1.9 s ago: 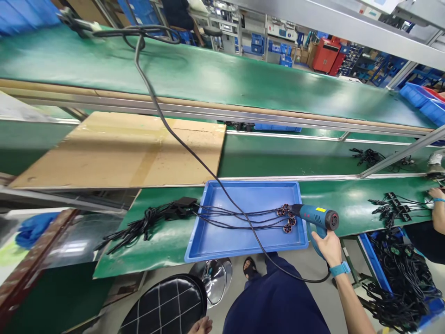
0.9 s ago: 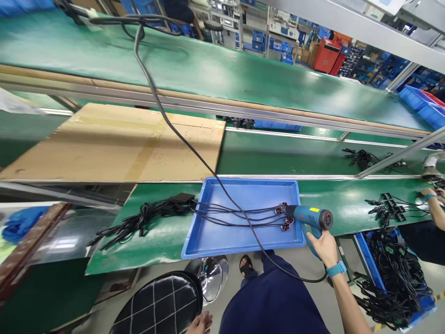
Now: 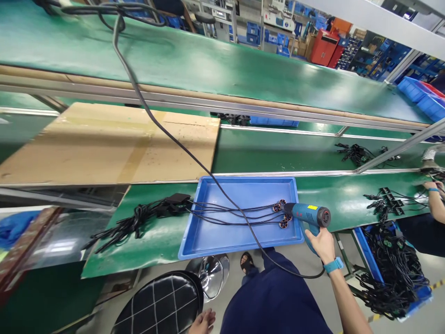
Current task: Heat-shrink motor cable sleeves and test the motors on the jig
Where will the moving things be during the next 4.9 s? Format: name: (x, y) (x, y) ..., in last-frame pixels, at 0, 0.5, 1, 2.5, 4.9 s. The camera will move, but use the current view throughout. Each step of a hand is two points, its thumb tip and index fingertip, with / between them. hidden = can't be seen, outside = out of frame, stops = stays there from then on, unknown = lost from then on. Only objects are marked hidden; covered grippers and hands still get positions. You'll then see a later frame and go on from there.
blue heat gun: (310, 216) (311, 217) (311, 217) (319, 244) (324, 219)
left hand: (210, 308)/(211, 311) (213, 305)/(211, 307) (214, 303)/(211, 309) (203, 302)/(204, 302) (216, 242)/(207, 239)
right hand: (308, 230)/(315, 226) (309, 230)/(316, 228) (309, 231)/(315, 227) (317, 259)/(321, 259) (327, 230)/(328, 232)

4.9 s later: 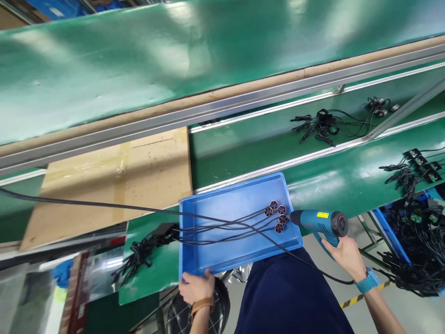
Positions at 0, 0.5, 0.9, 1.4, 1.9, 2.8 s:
blue heat gun: (321, 223) (320, 217) (315, 215) (315, 214) (319, 219) (322, 223)
left hand: (211, 263)/(203, 261) (256, 227)/(259, 226) (257, 230)/(257, 233) stops
right hand: (324, 240)/(328, 238) (322, 231)/(324, 231) (318, 230)/(321, 228) (317, 230)/(321, 231) (322, 234)/(325, 231) (326, 240)/(328, 234)

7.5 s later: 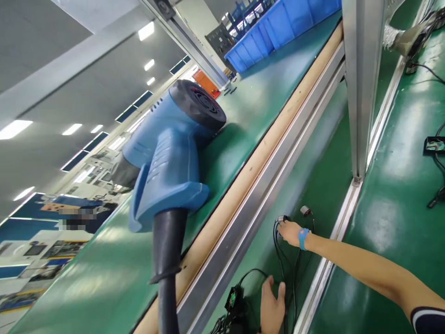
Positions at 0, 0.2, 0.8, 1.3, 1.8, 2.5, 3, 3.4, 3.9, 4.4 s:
bundle of black cables with motors: (278, 274) (283, 275) (287, 276) (278, 298) (272, 313) (272, 320) (267, 331) outside outside outside
left hand: (282, 285)/(276, 278) (277, 240)/(270, 235) (298, 226)/(298, 221) (287, 257)/(287, 253) (286, 262)/(292, 268) (270, 268)/(269, 267) (275, 284)/(278, 273) (286, 305)/(274, 279) (286, 302)/(274, 277) (325, 280)/(319, 256)
right hand: (287, 236)/(283, 234) (288, 229)/(288, 227) (306, 225)/(313, 226) (293, 257)/(299, 251) (296, 263)/(294, 255) (300, 280)/(285, 261) (293, 299)/(281, 265) (293, 303)/(281, 284) (288, 303)/(279, 289) (333, 281)/(324, 270)

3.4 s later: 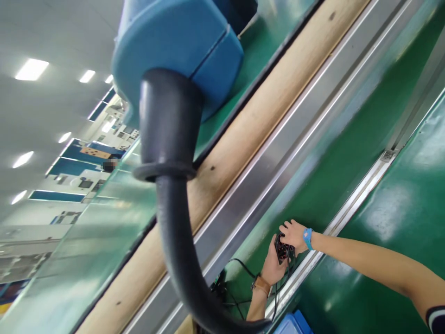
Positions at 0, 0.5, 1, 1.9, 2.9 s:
bundle of black cables with motors: (268, 283) (261, 292) (276, 277) (304, 275) (289, 270)
left hand: (288, 256)/(279, 235) (287, 253)/(279, 234) (329, 243)/(326, 223) (268, 297)/(264, 263) (263, 293)/(263, 290)
right hand: (293, 255)/(285, 240) (289, 255)/(282, 243) (335, 245)/(328, 235) (382, 279)/(373, 252) (339, 256)/(340, 253)

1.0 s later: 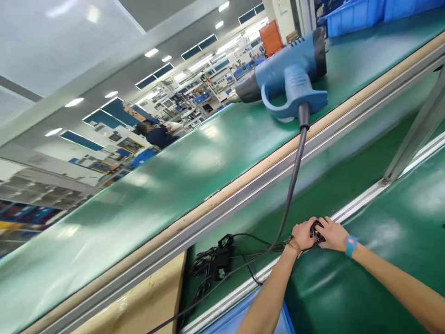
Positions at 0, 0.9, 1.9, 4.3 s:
bundle of black cables with motors: (264, 254) (287, 262) (275, 256) outside
left hand: (317, 236)/(319, 220) (253, 267)/(257, 240) (250, 264)/(249, 262) unknown
right hand: (322, 240)/(318, 230) (353, 270)/(351, 249) (322, 248)/(324, 246) (388, 210)/(370, 196)

